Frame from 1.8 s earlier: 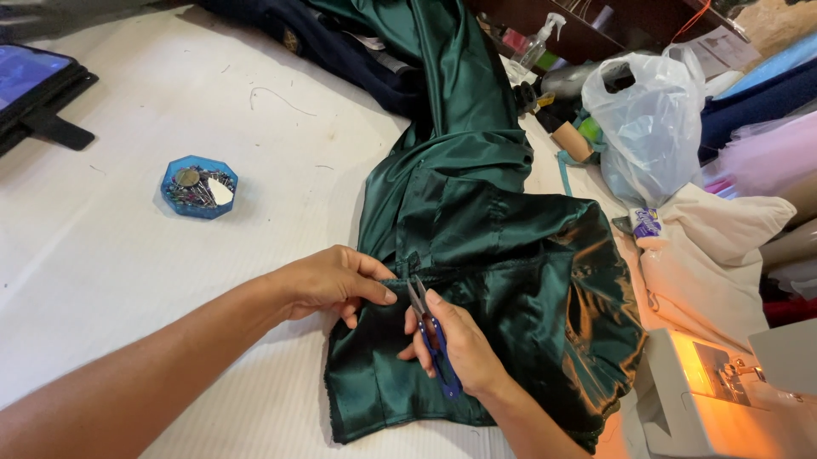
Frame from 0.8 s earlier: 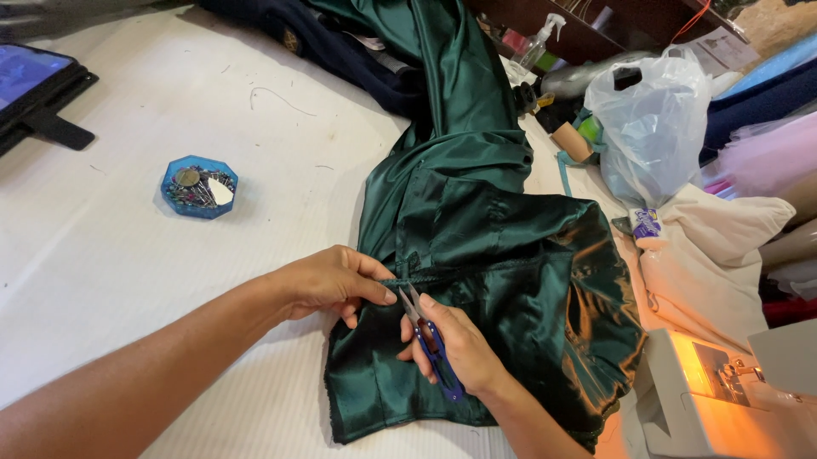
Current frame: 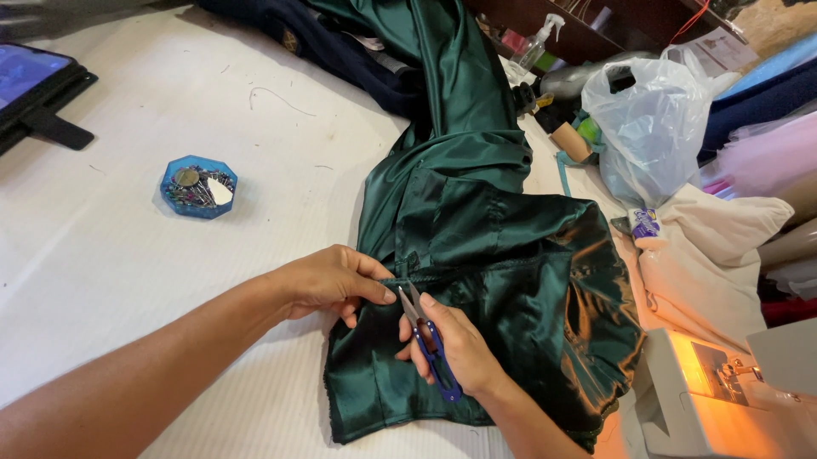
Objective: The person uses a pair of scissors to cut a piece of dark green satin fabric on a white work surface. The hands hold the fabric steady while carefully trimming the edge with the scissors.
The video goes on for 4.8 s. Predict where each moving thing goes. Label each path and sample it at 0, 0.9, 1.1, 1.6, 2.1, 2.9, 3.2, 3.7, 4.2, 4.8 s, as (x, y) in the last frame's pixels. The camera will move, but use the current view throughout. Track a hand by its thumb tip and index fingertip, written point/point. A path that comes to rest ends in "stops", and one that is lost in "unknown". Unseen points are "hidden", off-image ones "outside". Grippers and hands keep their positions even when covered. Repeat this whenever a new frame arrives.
blue-handled thread snips: (429, 339) (429, 341) (432, 340) (473, 325) (453, 337) (441, 345) (434, 343) (447, 334) (444, 344) (440, 341)
left hand: (394, 300)/(400, 297) (393, 300)/(399, 298) (393, 300)/(399, 299) (406, 313)/(401, 279) (406, 293)/(416, 298) (393, 290)/(412, 296) stops
right hand: (423, 294)/(401, 342) (422, 297)/(402, 346) (427, 294)/(405, 340) (475, 279)/(444, 318) (451, 291)/(426, 334) (433, 302)/(417, 351) (432, 301)/(412, 345) (441, 288)/(429, 329) (436, 298)/(418, 346) (434, 294)/(415, 343)

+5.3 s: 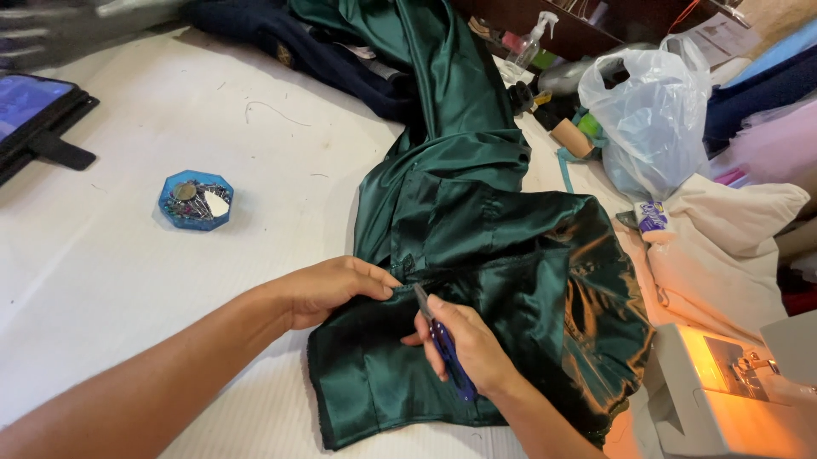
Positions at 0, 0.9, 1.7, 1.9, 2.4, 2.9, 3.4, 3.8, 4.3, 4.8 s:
blue-handled thread snips: (442, 340) (438, 340) (435, 340) (441, 338) (482, 319) (486, 309) (500, 294) (456, 338) (448, 337) (458, 325)
left hand: (391, 295)/(409, 299) (390, 293)/(406, 297) (388, 294)/(407, 298) (389, 293)/(409, 298) (402, 300)/(405, 293) (426, 297)/(424, 294) (424, 296)/(434, 281) (420, 302)/(430, 294) (421, 300)/(425, 299) (425, 301)/(418, 304)
right hand: (431, 295)/(421, 343) (432, 295)/(415, 344) (431, 295)/(413, 342) (437, 291)/(416, 340) (478, 272)/(452, 313) (490, 267)/(460, 301) (515, 257)/(475, 279) (447, 292)/(432, 339) (441, 294)/(424, 337) (459, 281)/(434, 323)

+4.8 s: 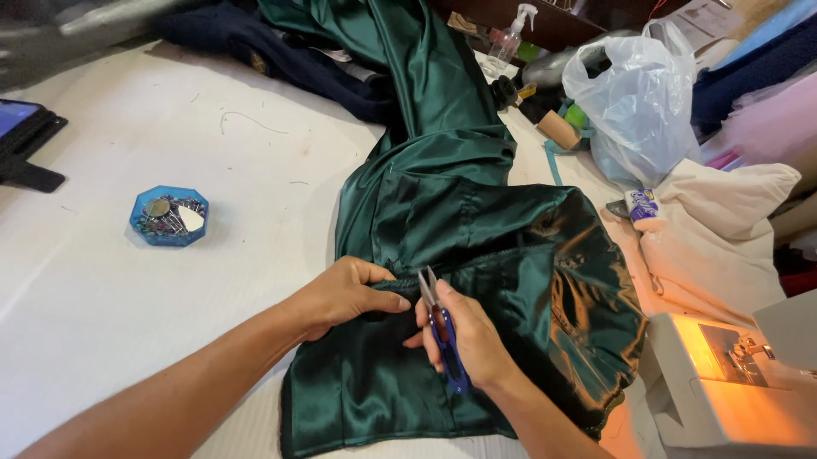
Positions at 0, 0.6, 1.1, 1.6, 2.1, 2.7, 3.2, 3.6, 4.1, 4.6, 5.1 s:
blue-handled thread snips: (442, 326) (437, 340) (438, 341) (439, 341) (436, 340) (432, 341) (429, 339) (440, 332) (428, 347) stops
right hand: (441, 281)/(418, 325) (426, 294)/(413, 345) (426, 295)/(413, 346) (428, 294)/(414, 345) (428, 292)/(413, 342) (423, 297)/(413, 338) (421, 298)/(413, 339) (432, 289)/(423, 327) (414, 304)/(405, 352) stops

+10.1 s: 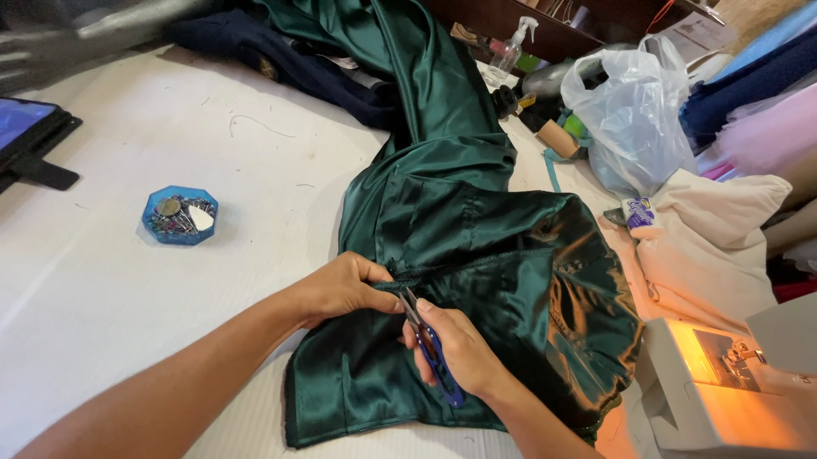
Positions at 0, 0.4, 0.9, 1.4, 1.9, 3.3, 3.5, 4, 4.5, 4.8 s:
blue-handled thread snips: (429, 346) (430, 345) (431, 345) (431, 340) (430, 339) (405, 350) (405, 349) (425, 330) (389, 360) (385, 360)
dark green satin garment: (457, 244) (457, 243) (457, 244) (457, 244) (458, 244) (447, 248) (448, 247) (447, 251) stops
left hand: (404, 307)/(401, 305) (404, 306)/(404, 304) (404, 306)/(402, 304) (403, 305)/(404, 302) (402, 305)/(404, 301) (377, 306)/(382, 299) (378, 306)/(382, 298) (379, 312)/(379, 304) (352, 317)/(359, 305) (352, 318)/(361, 305)
right hand: (420, 299)/(408, 350) (423, 299)/(411, 347) (424, 299)/(408, 346) (426, 295)/(409, 343) (426, 292)/(407, 342) (401, 303)/(383, 351) (400, 302)/(383, 352) (429, 286)/(405, 320) (388, 312)/(364, 360) (383, 310)/(360, 359)

